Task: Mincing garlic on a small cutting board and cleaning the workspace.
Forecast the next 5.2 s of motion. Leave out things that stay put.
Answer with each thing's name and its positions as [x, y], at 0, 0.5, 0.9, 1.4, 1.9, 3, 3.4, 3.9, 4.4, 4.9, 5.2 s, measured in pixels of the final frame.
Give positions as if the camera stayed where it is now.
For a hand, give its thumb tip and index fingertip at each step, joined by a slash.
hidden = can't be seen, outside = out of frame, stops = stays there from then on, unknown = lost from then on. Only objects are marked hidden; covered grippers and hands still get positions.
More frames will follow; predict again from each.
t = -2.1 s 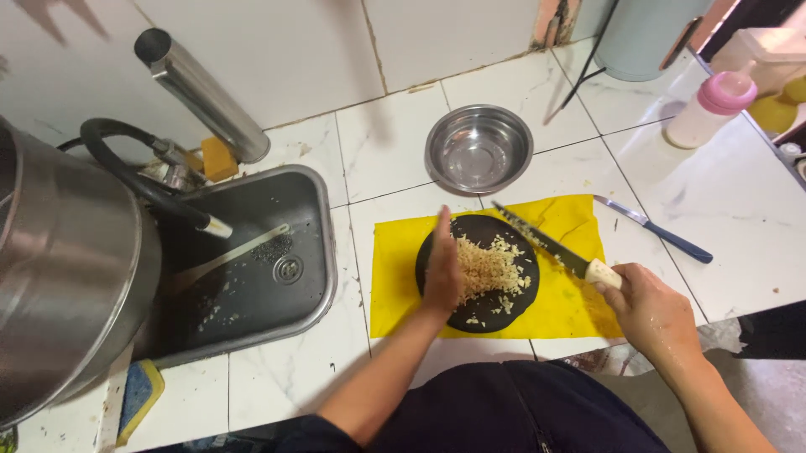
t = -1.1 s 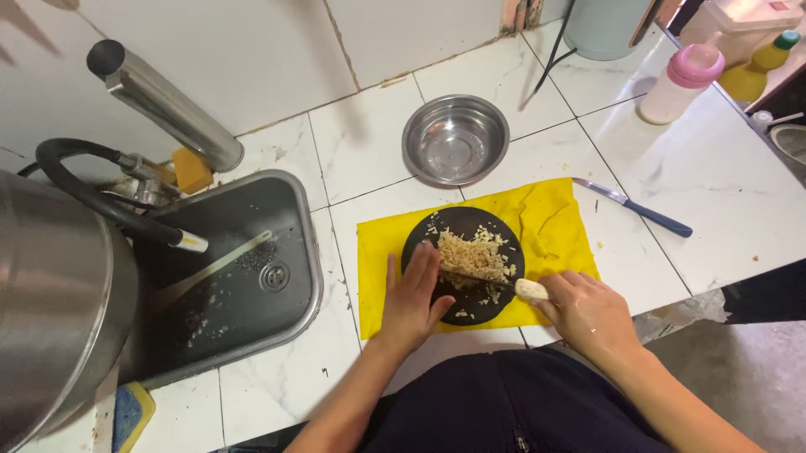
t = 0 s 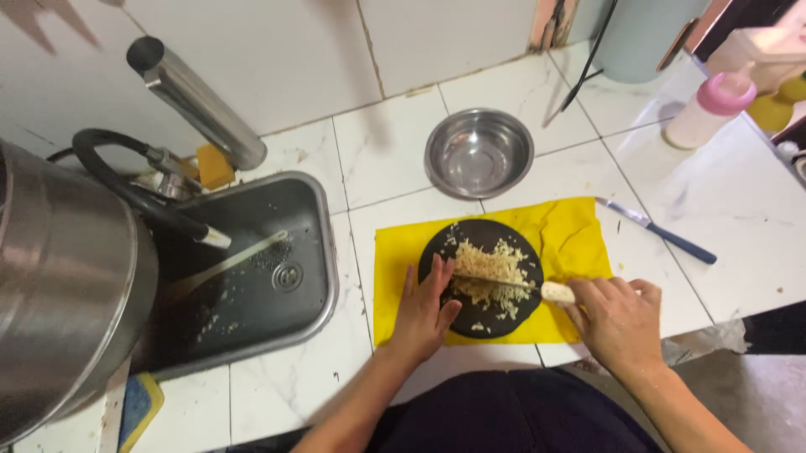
large kitchen knife with cream handle: [535, 289] [534, 300] [532, 305] [532, 313] [530, 293] [526, 276] [527, 267] [530, 249] [525, 260] [527, 271] [528, 275]
left hand: [460, 307]/[440, 259] [438, 330]/[434, 276] [438, 337]/[427, 283] [443, 346]/[435, 292] [465, 326]/[445, 274] [463, 305]/[436, 254] [466, 294]/[441, 246] [467, 279]/[443, 233] [458, 279]/[439, 240] [465, 304]/[441, 257] [463, 312]/[439, 263]
right hand: [564, 302]/[571, 283] [562, 312]/[569, 292] [560, 318]/[568, 295] [560, 325]/[567, 303] [558, 305]/[565, 287] [552, 286]/[561, 269] [556, 277]/[563, 257] [555, 262]/[565, 246] [551, 268]/[559, 252] [554, 283]/[563, 265] [555, 287]/[566, 269]

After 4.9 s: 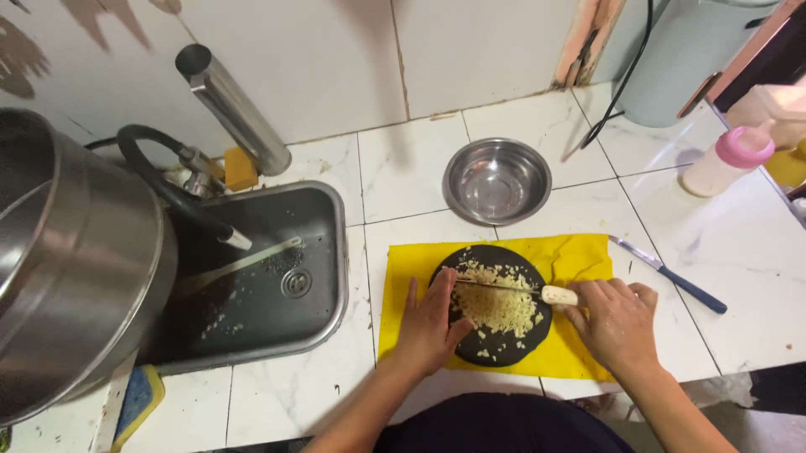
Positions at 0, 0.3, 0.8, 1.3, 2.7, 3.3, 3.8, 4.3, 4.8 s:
large kitchen knife with cream handle: [535, 292] [536, 296] [534, 307] [536, 307] [539, 287] [533, 274] [533, 269] [532, 274] [532, 290]
left hand: [472, 319]/[451, 271] [470, 327]/[449, 277] [463, 336]/[444, 287] [460, 338]/[446, 292] [465, 319]/[448, 271] [469, 298]/[449, 255] [466, 284]/[451, 244] [462, 309]/[448, 271] [462, 319]/[447, 275]
right hand: [561, 306]/[572, 289] [563, 310]/[575, 293] [560, 323]/[570, 305] [558, 323]/[572, 309] [560, 301]/[572, 285] [558, 282]/[567, 267] [561, 273]/[567, 255] [560, 303]/[568, 282] [559, 306]/[567, 288]

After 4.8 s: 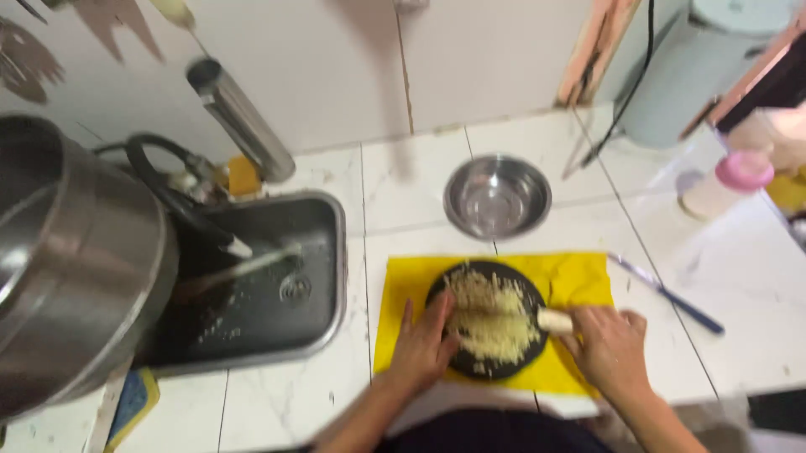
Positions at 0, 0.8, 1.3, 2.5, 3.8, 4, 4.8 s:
large kitchen knife with cream handle: [533, 317] [533, 340] [541, 344] [563, 339] [522, 331] [521, 330] [534, 329]
pile of minced garlic: [490, 320] [490, 320] [490, 320] [490, 320] [466, 315] [466, 314] [473, 315]
left hand: [461, 346]/[447, 300] [459, 360]/[447, 313] [446, 370]/[441, 317] [427, 331]/[421, 305] [426, 341]/[425, 317] [427, 341]/[425, 316] [431, 350]/[424, 318]
right hand: [559, 335]/[568, 317] [556, 349]/[567, 331] [568, 365]/[582, 349] [585, 380]/[598, 356] [542, 374]/[535, 333] [542, 373]/[532, 332] [552, 367]/[547, 328]

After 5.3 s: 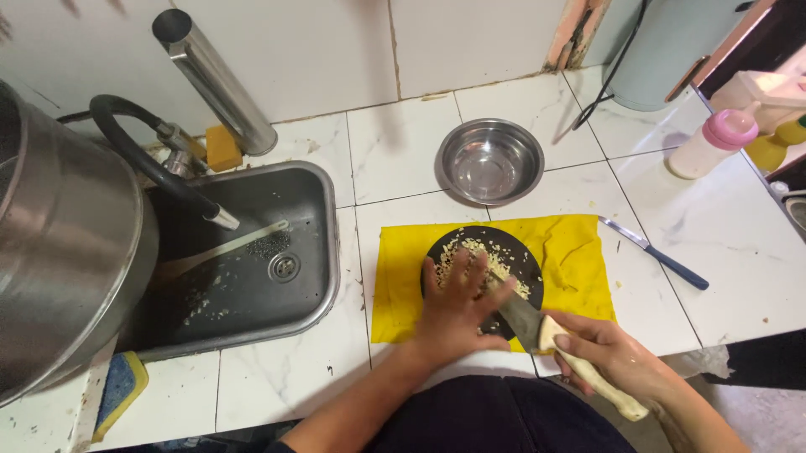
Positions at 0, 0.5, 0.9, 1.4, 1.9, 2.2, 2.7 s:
large kitchen knife with cream handle: [535, 327] [533, 315] [559, 313] [530, 331] [581, 277] [591, 259] [594, 269]
left hand: [514, 350]/[514, 278] [527, 360]/[513, 284] [478, 320]/[455, 254] [371, 287]/[447, 272] [401, 298]/[398, 270] [427, 317]/[394, 280] [405, 347]/[386, 314]
right hand: [560, 339]/[537, 318] [557, 355]/[566, 291] [601, 362]/[596, 319] [565, 372]/[559, 332] [610, 314]/[612, 281] [610, 296]/[617, 264] [554, 351]/[557, 306]

